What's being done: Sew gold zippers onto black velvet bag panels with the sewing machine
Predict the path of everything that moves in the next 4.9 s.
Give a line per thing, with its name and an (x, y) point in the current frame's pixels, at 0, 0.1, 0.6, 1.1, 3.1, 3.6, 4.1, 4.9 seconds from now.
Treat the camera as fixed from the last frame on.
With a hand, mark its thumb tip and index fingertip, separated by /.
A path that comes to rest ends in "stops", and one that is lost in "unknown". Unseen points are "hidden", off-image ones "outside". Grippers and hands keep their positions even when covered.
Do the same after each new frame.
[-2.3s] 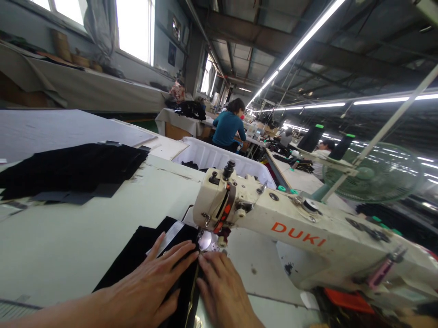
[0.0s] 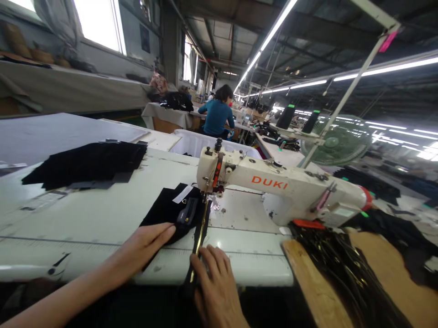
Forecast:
black velvet panel with white label and gold ring: (172, 219) (171, 229) (169, 228) (169, 224) (170, 213) (172, 212) stops
gold zipper on black tape: (200, 239) (202, 230) (232, 206) (211, 229) (202, 226) stops
left hand: (174, 230)/(182, 232) (172, 216)/(182, 223) (177, 246)/(187, 235) (176, 252)/(187, 248) (184, 259)/(203, 230) (190, 253)/(207, 223) (193, 253)/(209, 225) (193, 257)/(206, 227)
right hand: (204, 287)/(190, 258) (206, 269)/(194, 254) (248, 203)/(241, 218) (220, 265)/(204, 258) (214, 218)/(201, 208) (214, 211)/(207, 210) (214, 207)/(213, 208) (207, 229)/(199, 220)

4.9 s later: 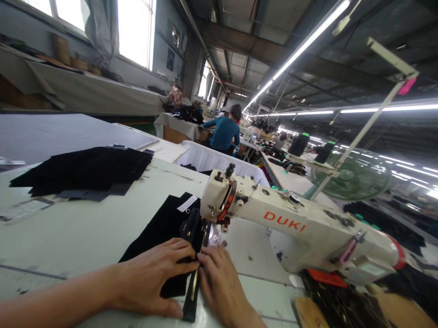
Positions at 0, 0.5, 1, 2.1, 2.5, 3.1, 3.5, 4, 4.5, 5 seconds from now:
black velvet panel with white label and gold ring: (166, 240) (174, 221) (177, 216) (177, 210) (176, 208) (158, 248) (185, 317) (239, 296) (229, 301) (231, 293)
gold zipper on black tape: (198, 269) (202, 245) (204, 236) (202, 224) (202, 219) (196, 231) (201, 254) (207, 264) (205, 265) (202, 265)
left hand: (183, 317)/(204, 271) (187, 281)/(208, 246) (185, 274)/(205, 244) (189, 266)/(208, 236) (191, 257)/(201, 237) (187, 282)/(189, 244) outside/(179, 281) (179, 322)/(198, 287) (188, 311)/(199, 287) (188, 299)/(195, 279)
right hand: (204, 270)/(196, 257) (213, 257)/(201, 246) (208, 265)/(198, 246) (208, 263)/(202, 237) (212, 260)/(202, 242) (214, 259)/(204, 249) (216, 279)/(208, 268) (207, 275)/(206, 252) (252, 269)/(259, 255) (252, 265)/(249, 256)

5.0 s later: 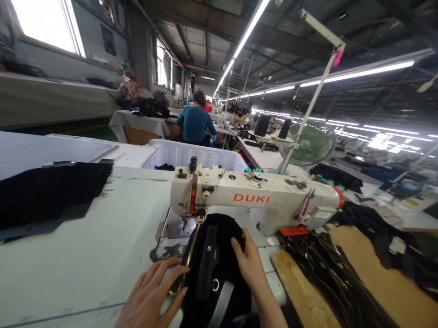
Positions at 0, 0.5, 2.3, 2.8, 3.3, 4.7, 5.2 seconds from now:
black velvet panel with white label and gold ring: (218, 269) (213, 267) hidden (232, 277) (228, 271) hidden hidden
gold zipper on black tape: (190, 255) (191, 254) hidden (199, 264) (193, 266) (184, 253) (184, 253)
black velvet panel with dark strip: hidden hidden hidden hidden hidden outside (11, 193)
right hand: (232, 241)/(231, 234) (222, 269)/(220, 240) unknown

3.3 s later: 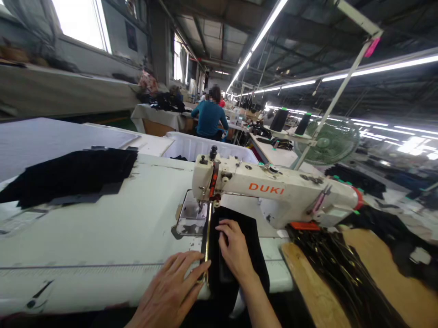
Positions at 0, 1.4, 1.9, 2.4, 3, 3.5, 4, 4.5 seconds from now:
black velvet panel with white label and gold ring: (238, 252) hidden hidden (234, 228) (238, 253) (239, 255) (238, 255) (233, 253)
gold zipper on black tape: (208, 241) (201, 229) (201, 229) (201, 229) (201, 229) (207, 239) (205, 241) (203, 248)
black velvet panel with dark strip: hidden (47, 167) (65, 166) (78, 164) (135, 240) (155, 253) (158, 253) (156, 259)
left hand: (195, 278)/(209, 263) (141, 208)/(143, 200) (115, 176)/(113, 172) (108, 149)/(107, 154) (137, 243)/(149, 242) (152, 302)/(150, 313) (176, 246)/(182, 237) (184, 217)/(186, 210)

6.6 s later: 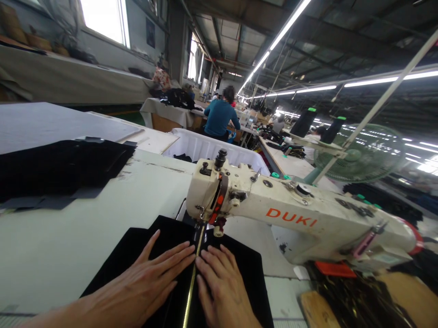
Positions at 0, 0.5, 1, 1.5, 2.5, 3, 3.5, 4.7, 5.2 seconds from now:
black velvet panel with white label and gold ring: (231, 287) (231, 282) (230, 281) (230, 281) (230, 271) (235, 293) (240, 289) (234, 298) (235, 290)
gold zipper on black tape: (193, 278) (194, 275) (194, 274) (193, 274) (194, 269) (195, 263) (197, 255) (195, 265) (195, 260)
black velvet panel with dark strip: (147, 273) (146, 271) (147, 271) (144, 272) (147, 264) (134, 289) (133, 276) (133, 286) (133, 285)
left hand: (165, 281)/(199, 265) (177, 294)/(199, 260) (174, 294)/(195, 259) (178, 294)/(199, 255) (184, 268)/(201, 235) outside/(184, 301) (143, 322)/(168, 288) outside outside
right hand: (200, 276)/(192, 259) (201, 277)/(194, 259) (200, 277)/(193, 259) (201, 276)/(196, 254) (206, 252)/(197, 234) outside/(188, 293) (202, 310)/(188, 307) outside outside/(175, 325)

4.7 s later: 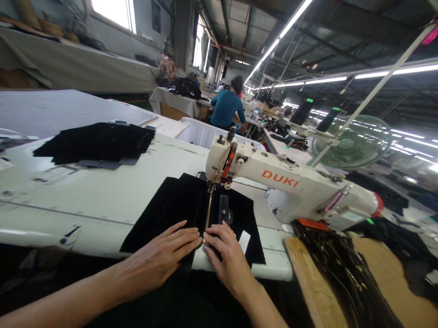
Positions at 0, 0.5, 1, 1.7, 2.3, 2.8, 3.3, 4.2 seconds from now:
black velvet panel with white label and gold ring: (236, 226) (237, 223) (235, 209) (235, 195) (235, 192) (235, 191) (236, 195) (231, 190)
gold zipper on black tape: (209, 211) (208, 208) (209, 198) (211, 192) stops
black velvet panel with dark strip: (171, 214) (172, 212) (178, 197) (185, 183) (185, 181) (184, 184) (185, 179) (186, 178)
left hand: (173, 255)/(208, 242) (172, 254)/(208, 243) (181, 224)/(206, 216) (190, 204)/(211, 199) (194, 203)/(210, 199) (188, 204)/(209, 201) (187, 201)/(210, 197) (197, 199)/(209, 194)
right hand: (207, 247)/(199, 237) (207, 242)/(199, 236) (208, 218)/(202, 216) (219, 204)/(217, 192) (217, 191)/(215, 191) (217, 202)/(209, 197) (215, 202)/(208, 192) (218, 198)/(211, 194)

